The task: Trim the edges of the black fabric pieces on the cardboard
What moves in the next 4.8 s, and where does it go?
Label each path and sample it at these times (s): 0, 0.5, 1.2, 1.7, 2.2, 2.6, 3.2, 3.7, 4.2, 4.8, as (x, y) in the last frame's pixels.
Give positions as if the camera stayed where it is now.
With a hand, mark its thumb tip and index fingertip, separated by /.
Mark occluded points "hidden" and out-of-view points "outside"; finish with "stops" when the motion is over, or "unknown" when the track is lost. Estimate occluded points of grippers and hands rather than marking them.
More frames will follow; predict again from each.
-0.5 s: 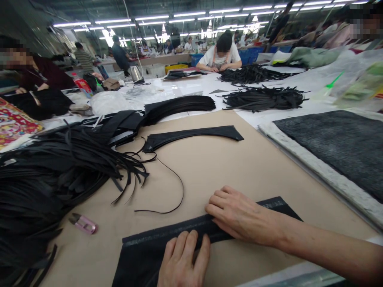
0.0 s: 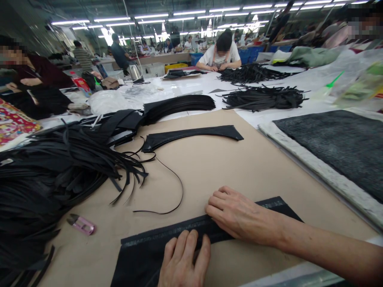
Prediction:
black arched fabric piece: (205, 227) (207, 227) (199, 230) (211, 230) (233, 225) (219, 232) (208, 232) stops
left hand: (199, 252)/(206, 238) (200, 252)/(207, 238) (154, 256)/(169, 229) unknown
right hand: (214, 215)/(217, 220) (213, 217)/(218, 223) (230, 224)/(210, 223) (230, 233)/(218, 222) (274, 221)/(251, 210) (246, 225)/(225, 218) (154, 234)/(149, 234) (155, 232)/(150, 234) (154, 239)/(152, 243) (154, 247)/(157, 250)

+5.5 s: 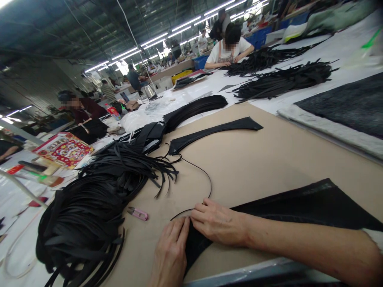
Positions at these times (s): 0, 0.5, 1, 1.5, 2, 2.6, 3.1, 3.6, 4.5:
black arched fabric piece: (242, 212) (228, 213) (228, 213) (229, 218) (242, 211) (254, 211) (265, 206) (269, 205) (280, 203)
left hand: (178, 236)/(189, 219) (176, 236)/(194, 217) (183, 232)/(198, 218) (210, 228)/(222, 207) (212, 225)/(229, 208) (240, 221)/(254, 199) (242, 217)/(265, 200) (265, 215)/(273, 194) (276, 207)/(289, 194)
right hand: (196, 225)/(199, 225) (216, 216)/(222, 217) (229, 217)/(232, 216) (232, 215)/(237, 216) (254, 209)/(259, 209) (259, 209)/(266, 210) (281, 203)/(286, 203) (283, 205)/(289, 204) (316, 198)/(307, 193)

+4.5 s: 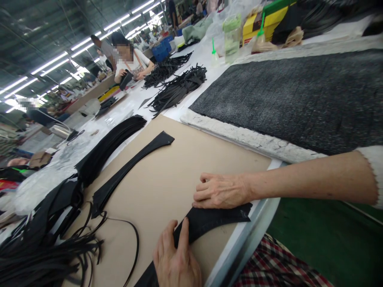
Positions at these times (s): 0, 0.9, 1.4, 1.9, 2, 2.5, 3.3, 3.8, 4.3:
black arched fabric piece: (178, 238) (182, 237) (181, 236) (177, 238) (172, 247) (152, 268) (145, 277) (154, 273) (104, 217)
left hand: (180, 240)/(187, 217) (194, 222)/(201, 197) (196, 221)/(203, 194) (196, 222)/(203, 194) (196, 221)/(203, 194) (177, 255)/(177, 225) outside outside outside/(55, 270)
right hand: (204, 209)/(198, 207) (216, 188)/(212, 189) (227, 178)/(211, 181) (225, 179)/(213, 179) (224, 183)/(207, 183) (206, 208)/(184, 212) (192, 226)/(172, 236) (190, 230)/(184, 233) (160, 173)/(158, 177)

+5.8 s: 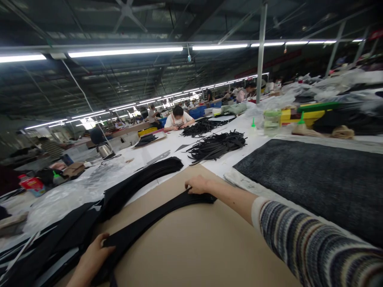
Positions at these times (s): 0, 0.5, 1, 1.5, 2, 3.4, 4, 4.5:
black arched fabric piece: (156, 215) (179, 184) stops
right hand: (190, 193)/(188, 187) (214, 238)/(208, 229) unknown

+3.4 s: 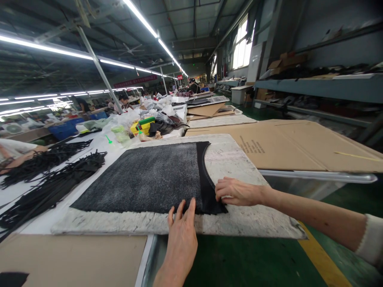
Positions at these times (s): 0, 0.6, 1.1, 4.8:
right hand: (224, 200)/(221, 204) (224, 199)/(223, 200) (223, 192)/(226, 194) unknown

